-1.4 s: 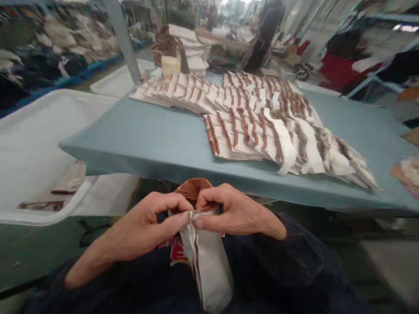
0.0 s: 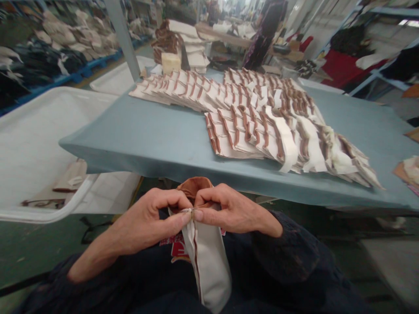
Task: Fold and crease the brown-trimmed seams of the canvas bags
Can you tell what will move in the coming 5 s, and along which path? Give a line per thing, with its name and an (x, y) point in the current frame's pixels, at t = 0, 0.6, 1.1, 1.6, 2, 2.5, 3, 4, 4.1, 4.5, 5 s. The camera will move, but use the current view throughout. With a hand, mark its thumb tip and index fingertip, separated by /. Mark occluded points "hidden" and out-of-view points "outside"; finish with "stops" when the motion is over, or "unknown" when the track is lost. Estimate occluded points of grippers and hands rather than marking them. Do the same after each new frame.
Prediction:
cream canvas bag with brown lining: (206, 242) (204, 242) (204, 243) (203, 242) (203, 242) (201, 239) (201, 236) (200, 238) (200, 237) stops
left hand: (190, 214)/(185, 228) (187, 215)/(186, 229) (189, 214)/(185, 232) (188, 214)/(187, 230) (189, 215)/(190, 230) (186, 208)/(189, 224) (186, 204)/(186, 220) (185, 207)/(183, 223) (186, 205)/(182, 221) (188, 202)/(179, 216) (188, 201)/(179, 216)
right hand: (188, 218)/(210, 218) (188, 215)/(208, 218) (187, 217)/(206, 220) (185, 215)/(205, 220) (185, 216)/(206, 220) (185, 211)/(206, 218) (186, 209)/(206, 213) (182, 209)/(205, 214) (182, 209)/(205, 213) (181, 203)/(203, 210) (184, 204)/(203, 210)

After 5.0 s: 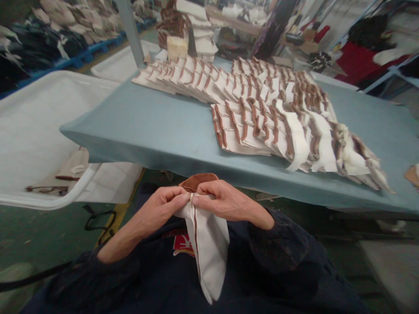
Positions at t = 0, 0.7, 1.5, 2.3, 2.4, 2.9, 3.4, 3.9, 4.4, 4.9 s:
cream canvas bag with brown lining: (205, 231) (205, 231) (204, 228) (205, 232) (206, 232) (206, 232) (206, 232) (202, 239) (202, 235) (203, 233)
left hand: (193, 196)/(184, 210) (194, 196)/(184, 210) (193, 194)/(184, 208) (191, 200)/(183, 217) (193, 201)/(186, 218) (196, 202)/(191, 219) (193, 208)/(188, 224) (188, 211)/(184, 228) (189, 209)/(186, 225) (190, 207)/(184, 220)
right hand: (190, 199)/(209, 205) (189, 199)/(209, 205) (188, 198)/(207, 205) (189, 206)/(210, 211) (191, 208)/(212, 212) (191, 210)/(212, 214) (193, 212)/(211, 217) (199, 210)/(205, 217) (198, 210)/(204, 216) (195, 208)/(202, 214)

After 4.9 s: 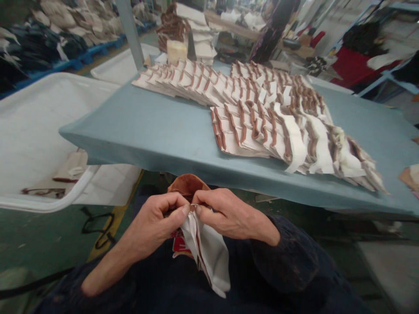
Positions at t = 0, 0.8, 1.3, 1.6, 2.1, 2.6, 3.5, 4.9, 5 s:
left hand: (190, 209)/(184, 222) (192, 204)/(182, 221) (192, 208)/(187, 222) (194, 208)/(187, 222) (196, 206)/(185, 222) (198, 208)/(186, 221) (197, 207)/(185, 220) (186, 201)/(182, 225) (187, 202)/(180, 227)

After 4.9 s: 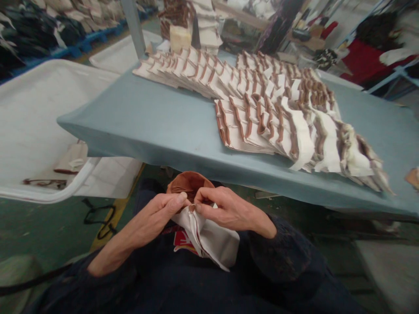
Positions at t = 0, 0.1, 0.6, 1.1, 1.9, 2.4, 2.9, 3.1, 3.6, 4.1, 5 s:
cream canvas bag with brown lining: (204, 229) (204, 229) (207, 230) (207, 229) (192, 248) (195, 233) (195, 233) (196, 233) (201, 238) (201, 232) (205, 234)
left hand: (190, 196)/(184, 220) (190, 197)/(183, 222) (197, 212)/(191, 225) (198, 211)/(190, 222) (180, 228)/(185, 235) (182, 207)/(189, 214) (180, 208)/(184, 218) (181, 214)/(192, 219) (183, 227)/(200, 229) (186, 221)/(203, 216) (190, 211)/(205, 212)
right hand: (196, 208)/(201, 213) (198, 209)/(202, 213) (202, 210)/(205, 214) (203, 211)/(207, 214) (203, 232)/(216, 237) (197, 212)/(211, 219) (197, 214)/(209, 218) (196, 220)/(209, 222) (192, 237)/(210, 235) (192, 215)/(202, 226) (201, 197)/(205, 229)

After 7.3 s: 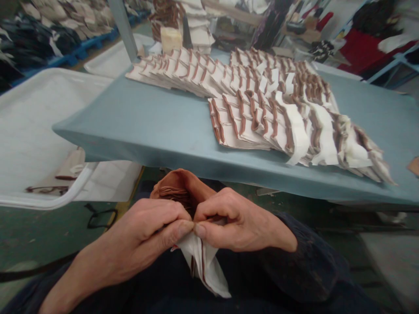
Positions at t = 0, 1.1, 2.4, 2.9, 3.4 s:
cream canvas bag with brown lining: (194, 240) (191, 234) (186, 236) (182, 244) (166, 262)
left hand: (187, 221)/(178, 243) (185, 213)/(174, 237) (184, 235)/(167, 257) (182, 269)/(148, 255) (197, 243)/(161, 238)
right hand: (195, 234)/(220, 237) (188, 225)/(206, 230) (185, 260)/(213, 255) (179, 296)/(214, 289) (148, 286)/(173, 278)

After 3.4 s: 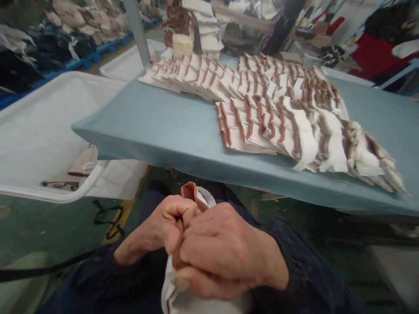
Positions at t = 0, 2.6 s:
cream canvas bag with brown lining: (179, 255) (201, 243)
left hand: (210, 238)/(173, 233) (211, 214)/(178, 241)
right hand: (165, 275)/(184, 271) (188, 185)/(174, 211)

